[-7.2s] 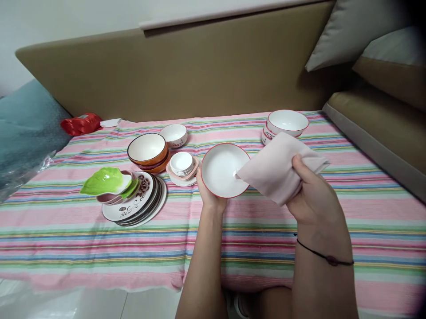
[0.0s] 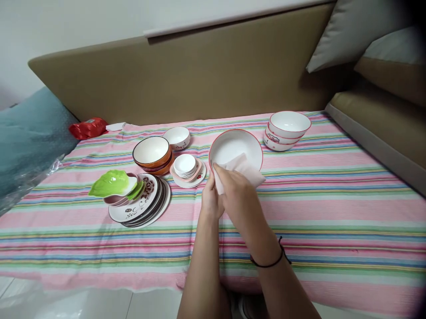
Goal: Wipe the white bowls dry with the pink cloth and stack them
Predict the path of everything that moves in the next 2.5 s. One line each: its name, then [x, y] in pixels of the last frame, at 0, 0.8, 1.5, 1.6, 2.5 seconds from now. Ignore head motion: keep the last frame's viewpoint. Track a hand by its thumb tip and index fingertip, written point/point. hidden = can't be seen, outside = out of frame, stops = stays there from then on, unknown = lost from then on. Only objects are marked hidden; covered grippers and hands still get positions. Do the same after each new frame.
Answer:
white bowl with red rim: [236, 157] [226, 167] [240, 168] [242, 168] [241, 173]
pink cloth: [238, 172] [227, 178] [220, 177] [224, 177] [227, 174]
left hand: [213, 170]/[223, 164] [198, 167]/[218, 159] unknown
right hand: [219, 179]/[211, 164] [226, 193]/[215, 179] [213, 177]/[207, 169] [215, 174]/[212, 170] [220, 169]/[215, 176]

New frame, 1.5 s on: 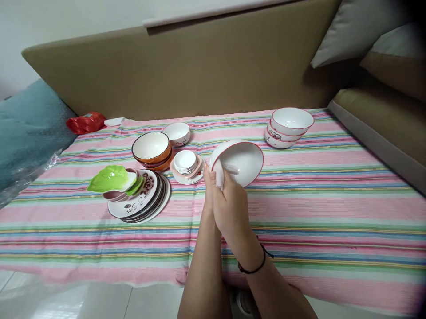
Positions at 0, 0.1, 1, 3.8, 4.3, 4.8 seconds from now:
white bowl with red rim: [242, 165] [244, 165] [243, 170] hidden hidden [218, 172]
pink cloth: [222, 173] [226, 173] [229, 170] hidden [208, 181] [214, 181]
right hand: [215, 173]/[209, 165] [217, 170]/[214, 166] [222, 165]/[216, 172] unknown

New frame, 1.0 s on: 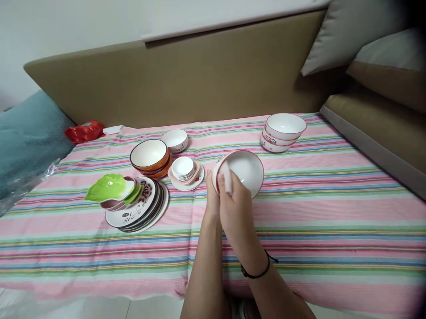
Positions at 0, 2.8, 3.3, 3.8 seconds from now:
white bowl with red rim: [240, 175] hidden hidden [216, 178]
pink cloth: [225, 176] hidden [205, 188] [211, 188]

